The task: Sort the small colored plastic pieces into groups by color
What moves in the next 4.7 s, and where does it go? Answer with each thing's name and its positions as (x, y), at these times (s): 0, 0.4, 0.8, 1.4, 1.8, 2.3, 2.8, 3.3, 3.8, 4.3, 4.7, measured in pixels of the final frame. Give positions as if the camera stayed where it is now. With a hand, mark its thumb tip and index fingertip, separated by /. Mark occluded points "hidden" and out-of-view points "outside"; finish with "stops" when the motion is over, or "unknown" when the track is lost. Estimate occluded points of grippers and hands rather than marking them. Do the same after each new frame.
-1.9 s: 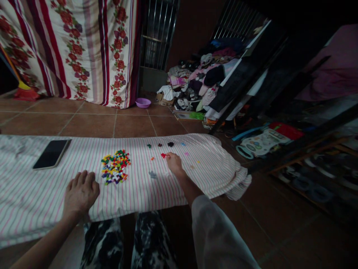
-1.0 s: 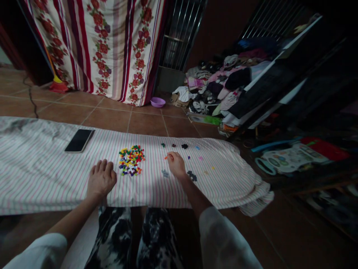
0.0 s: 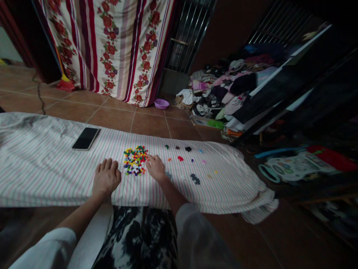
small orange plastic piece: hidden (147, 160) (148, 160) (148, 160) (148, 161) (151, 161) (172, 160) (171, 161) stops
right hand: (148, 162)/(146, 156) (147, 162)/(146, 158) (148, 162)/(146, 158) (149, 162)/(147, 160) (149, 163)/(147, 161) (149, 162)/(148, 161) (172, 161)/(169, 160) (170, 162)/(169, 157) (170, 161)/(167, 160) (170, 160)/(168, 155) (149, 162)/(146, 159)

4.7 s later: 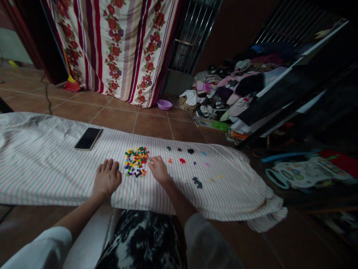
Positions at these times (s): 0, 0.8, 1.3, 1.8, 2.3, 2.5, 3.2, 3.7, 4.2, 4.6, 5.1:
small orange plastic piece: (150, 162) (170, 161) stops
small white plastic piece: hidden hidden hidden hidden hidden hidden hidden (142, 164) (172, 168) (180, 180) (179, 181)
right hand: (150, 164)/(147, 161) (171, 162)/(167, 160) (169, 163)/(169, 158) (170, 162)/(168, 160) (170, 163)/(169, 158) (170, 162)/(171, 157) (144, 166)/(140, 166) (143, 166)/(141, 166) (172, 170)/(168, 166) (182, 181)/(177, 179) (180, 182)/(176, 178)

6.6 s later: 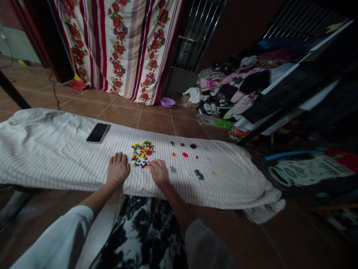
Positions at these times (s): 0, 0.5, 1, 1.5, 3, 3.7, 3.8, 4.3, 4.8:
small pink plastic piece: hidden hidden hidden (145, 158) (212, 159) stops
right hand: (152, 167)/(147, 165) (146, 163)/(143, 164) (145, 162)/(143, 163) (143, 163)/(143, 163) (215, 162)/(211, 160) (213, 162)/(210, 158) (213, 163)/(211, 157) (214, 163)/(212, 157) (174, 160)/(169, 158)

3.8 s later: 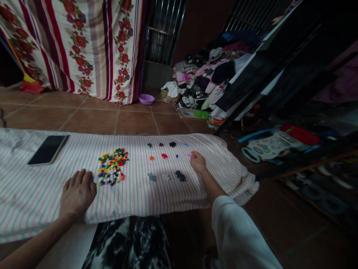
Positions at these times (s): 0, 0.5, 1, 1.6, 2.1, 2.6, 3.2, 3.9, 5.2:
small purple plastic piece: hidden hidden hidden (112, 182) (112, 182) (117, 178) (176, 155) stops
right hand: (193, 158)/(191, 152) (194, 159)/(192, 152) (149, 166)/(145, 164) (114, 186)/(110, 184) (112, 185)/(110, 184) (120, 182)/(116, 179) (178, 157)/(175, 154) (180, 158)/(177, 156) (146, 159)/(141, 158)

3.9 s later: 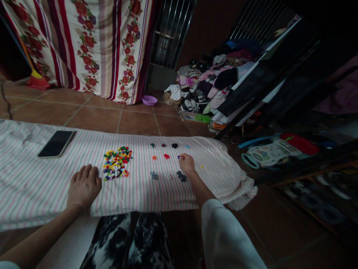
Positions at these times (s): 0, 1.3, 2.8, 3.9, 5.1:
small yellow plastic piece: hidden hidden hidden (123, 165) (169, 161)
right hand: (182, 159)/(179, 157) (150, 158)/(145, 157) (123, 171)/(121, 170) (123, 169)/(121, 170) (170, 163)/(167, 159)

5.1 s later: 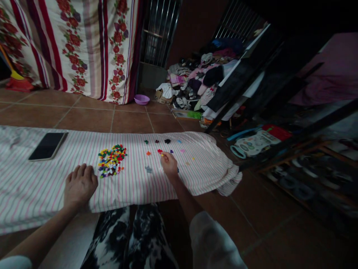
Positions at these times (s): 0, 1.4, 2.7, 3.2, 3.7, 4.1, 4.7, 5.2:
small yellow plastic piece: (162, 155) (193, 161) stops
small white plastic piece: hidden hidden hidden hidden (148, 158) (144, 163) (140, 167) (163, 164)
right hand: (163, 157)/(160, 154) (193, 162)/(190, 162) unknown

